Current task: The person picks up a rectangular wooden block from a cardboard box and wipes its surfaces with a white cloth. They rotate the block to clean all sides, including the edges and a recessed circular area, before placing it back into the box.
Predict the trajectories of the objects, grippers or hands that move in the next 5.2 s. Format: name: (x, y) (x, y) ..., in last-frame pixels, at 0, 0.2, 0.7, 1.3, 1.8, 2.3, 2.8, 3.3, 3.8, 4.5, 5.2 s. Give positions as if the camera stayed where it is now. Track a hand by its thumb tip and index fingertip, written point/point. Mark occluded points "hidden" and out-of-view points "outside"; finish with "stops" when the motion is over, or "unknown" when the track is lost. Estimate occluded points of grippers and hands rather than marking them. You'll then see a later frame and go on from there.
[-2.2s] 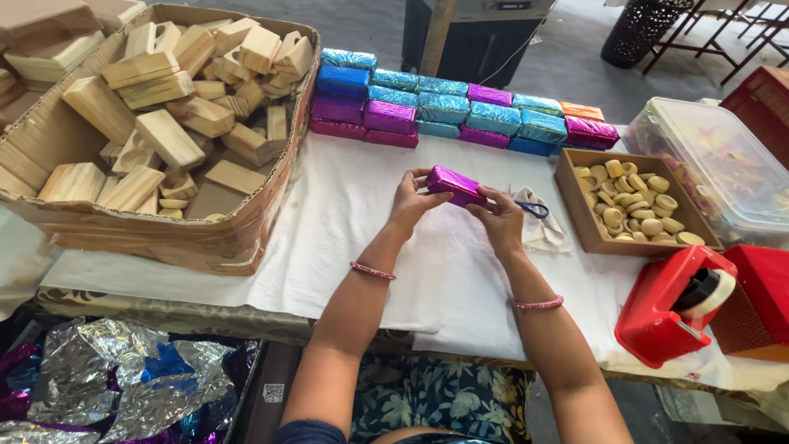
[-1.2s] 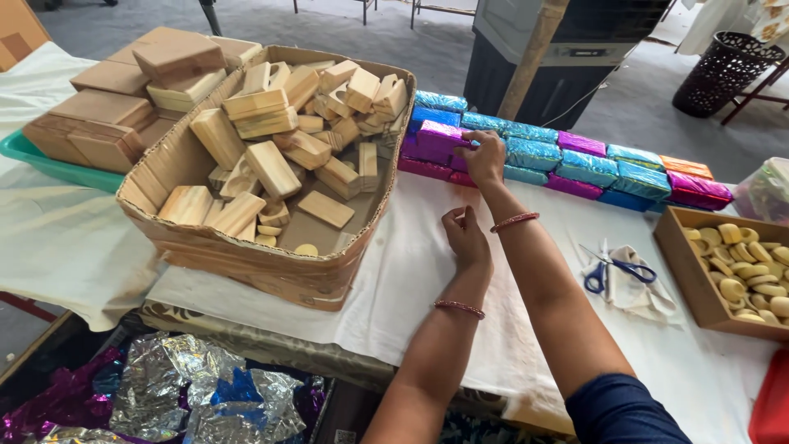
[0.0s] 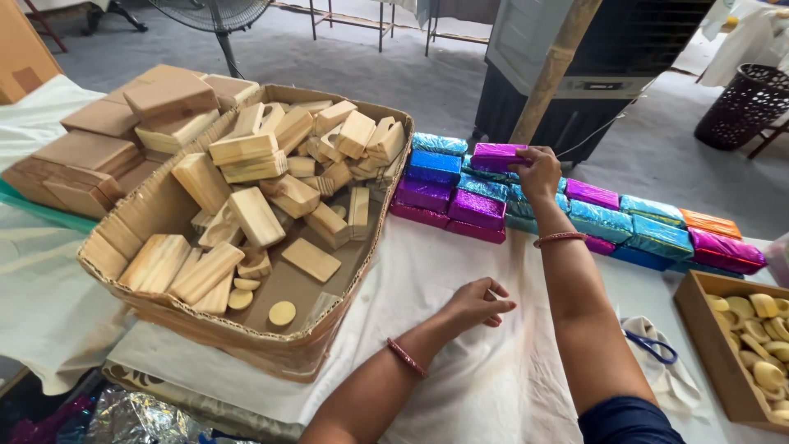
wooden block with swivel lid and round recesses: (256, 217) (256, 217) (256, 217) (256, 217) (255, 186) (256, 151) (613, 344) (555, 284) (489, 223) (513, 244) (546, 288)
left hand: (513, 303)/(504, 297) (518, 304)/(509, 299) (518, 375)/(528, 324) (501, 303)/(519, 285) (269, 245)/(255, 211) (265, 164)/(247, 134) (530, 305)/(549, 264) (516, 248)/(502, 220) (444, 178)/(438, 173) (483, 202)/(475, 203) (510, 249)/(515, 244)
right hand: (510, 166)/(518, 150) (504, 170)/(512, 157) (481, 235)/(479, 221) (465, 362)/(455, 328) (470, 364)/(462, 332) (470, 372)/(463, 339) (529, 306)/(589, 275) (545, 298)/(559, 275) outside/(494, 441) outside (584, 294)/(594, 290)

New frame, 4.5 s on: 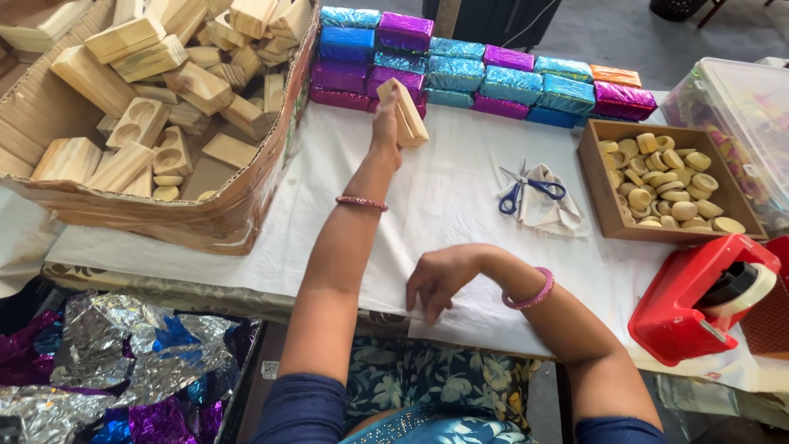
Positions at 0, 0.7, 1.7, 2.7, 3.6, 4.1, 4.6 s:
wooden block with swivel lid and round recesses: (404, 112) (431, 147) (421, 140) (461, 173) (440, 142) stops
small white wiping cloth: (551, 205) (551, 205) (571, 202) (502, 155) (468, 157) (456, 179) (467, 159)
blue-handled scissors: (525, 186) (525, 186) (520, 178) (534, 151) stops
left hand: (395, 87)/(395, 93) (422, 131)/(432, 128) (402, 129)/(428, 121) (467, 151)/(483, 171) (455, 150)/(461, 141) stops
right hand: (428, 314)/(416, 308) (492, 165)/(503, 161) (509, 176)/(516, 160) (504, 159)/(497, 153) (457, 186)/(452, 164) (460, 174)/(456, 170) (466, 171)/(456, 162)

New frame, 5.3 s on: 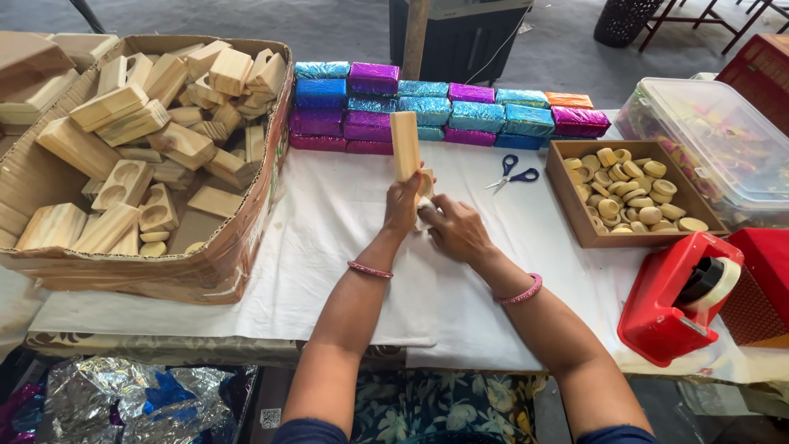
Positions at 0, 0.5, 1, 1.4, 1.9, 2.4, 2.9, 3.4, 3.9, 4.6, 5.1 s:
wooden block with swivel lid and round recesses: (409, 170) (409, 172) (411, 171) (410, 169) (412, 170) (416, 169) (416, 171) (420, 172) (422, 173) (411, 172) (397, 160)
small white wiping cloth: (425, 207) (425, 212) (428, 203) (425, 212) (424, 209) (424, 209) (427, 233) (425, 221) (435, 196) (430, 184) (435, 186)
left hand: (414, 172)/(423, 164) (421, 175)/(419, 169) (420, 175)/(420, 167) (418, 176)/(419, 169) (420, 175)/(421, 171) (422, 175)/(425, 173) (424, 178)/(423, 172) (427, 177)/(426, 173) (427, 177)/(436, 171) (409, 168)/(425, 160) (386, 154)/(393, 152)
right hand: (432, 225)/(422, 211) (425, 230)/(417, 214) (432, 226)/(423, 209) (435, 232)/(418, 216) (431, 229)/(419, 213) (429, 227)/(422, 212) (429, 230)/(418, 213) (428, 230)/(423, 216) (442, 212)/(429, 191) (425, 201)/(424, 175) (448, 196)/(433, 183)

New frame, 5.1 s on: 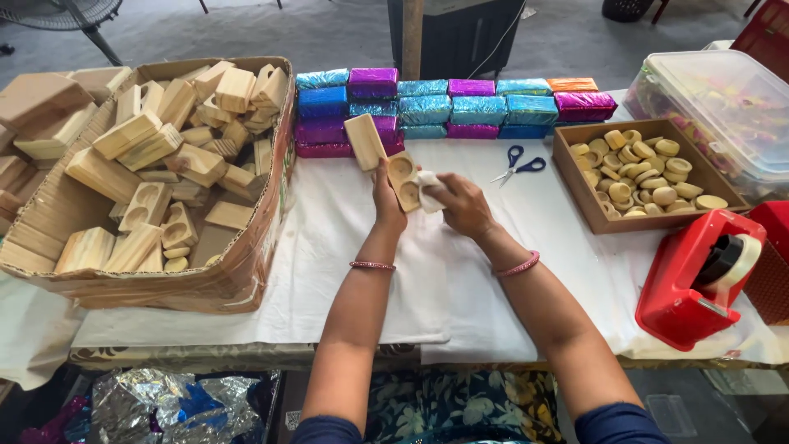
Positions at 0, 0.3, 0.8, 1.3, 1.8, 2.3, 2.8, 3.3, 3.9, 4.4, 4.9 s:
wooden block with swivel lid and round recesses: (392, 169) (439, 176) (404, 158) (436, 186) (448, 180) (442, 202) (432, 193) (425, 187) (446, 207) stops
small white wiping cloth: (429, 190) (469, 169) (434, 174) (453, 196) (474, 187) (462, 160) (458, 171) (448, 177) (478, 159) (479, 160) (470, 164)
left hand: (381, 163)/(388, 161) (430, 162)/(443, 167) (400, 161)/(406, 159) (431, 182)/(432, 186) (463, 209)/(424, 162) (428, 181)/(454, 187) (410, 173)/(440, 168) (403, 172)/(434, 172) (436, 188)/(460, 203) (438, 189)/(461, 207) (440, 191)/(462, 209)
right hand: (442, 200)/(426, 187) (470, 188)/(469, 154) (430, 198)/(433, 166) (442, 185)/(448, 182) (467, 176)/(470, 187) (461, 181)/(457, 152) (459, 185)/(453, 168) (441, 193)/(442, 178) (473, 173)/(471, 158) (475, 177)/(471, 155) (468, 181)/(461, 162)

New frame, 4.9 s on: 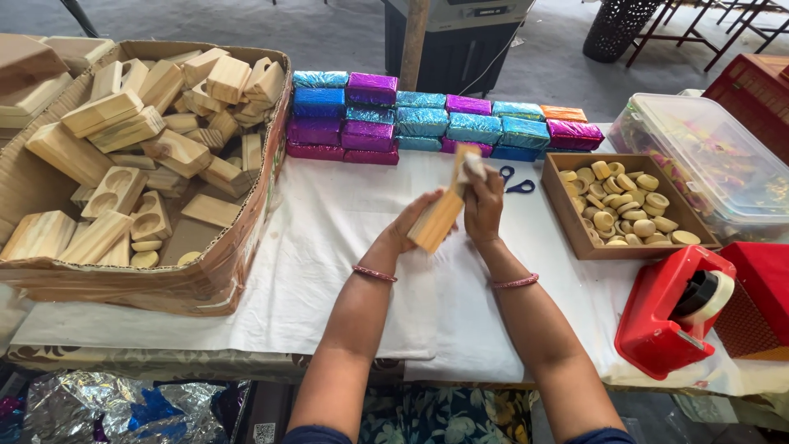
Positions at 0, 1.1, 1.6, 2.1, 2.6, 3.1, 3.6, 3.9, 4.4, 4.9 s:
wooden block with swivel lid and round recesses: (444, 208) (425, 174) (424, 173) (422, 172) (418, 171) (421, 172) (422, 172) (416, 177) (403, 179) (421, 174)
small white wiping cloth: (472, 168) (427, 190) (431, 190) (430, 187) (418, 194) (431, 181) (436, 183) (438, 184) (426, 186) (436, 191)
left hand: (440, 192)/(459, 212) (413, 178)/(432, 179) (414, 178)/(433, 177) (414, 177)/(433, 177) (405, 175)/(423, 174) (408, 175)/(428, 171) (422, 181)/(433, 177) (416, 180)/(423, 172) (397, 175)/(409, 161) (426, 183)/(428, 172)
right hand: (469, 184)/(464, 165) (427, 212)/(422, 194) (430, 210)/(428, 198) (429, 209)/(424, 192) (422, 212)/(415, 200) (429, 203)/(428, 183) (438, 203)/(431, 185) (440, 202)/(435, 186) (428, 209)/(423, 190) (428, 209)/(424, 196)

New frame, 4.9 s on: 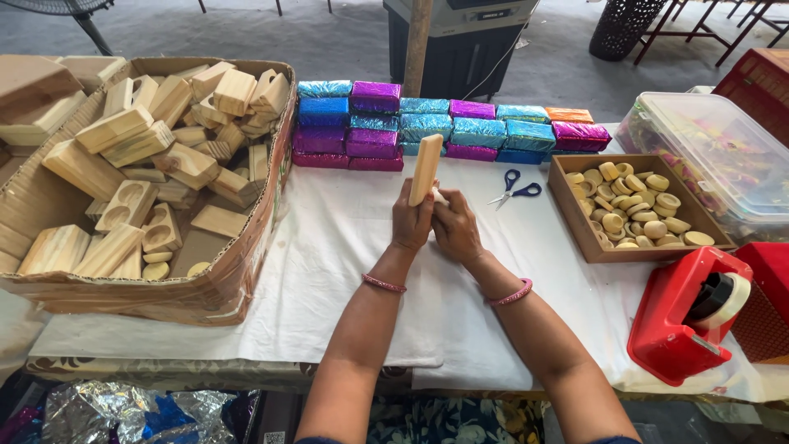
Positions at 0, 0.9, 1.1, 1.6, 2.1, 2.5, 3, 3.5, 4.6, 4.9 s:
wooden block with swivel lid and round recesses: (424, 181) (426, 180) (408, 179) (397, 181) (416, 183) (432, 198) (430, 208) stops
small white wiping cloth: (439, 197) (437, 212) (437, 235) (427, 240) (424, 225) (435, 237) (445, 189) (442, 173) (446, 181) (446, 186)
left hand: (429, 190)/(431, 179) (430, 193)/(435, 181) (414, 188)/(422, 178) (385, 177)/(404, 174) (393, 180)/(419, 175) (429, 190)/(429, 185) (432, 187)/(441, 181) (432, 190)/(439, 184) (427, 189)/(433, 185) (424, 185)/(430, 182)
right hand: (432, 216)/(428, 203) (431, 209)/(431, 200) (434, 217)/(430, 209) (419, 224)/(418, 217) (429, 209)/(425, 195) (437, 206)/(434, 197) (450, 194)/(452, 173) (449, 196)/(445, 169) (446, 201)/(443, 180) (447, 200)/(445, 181)

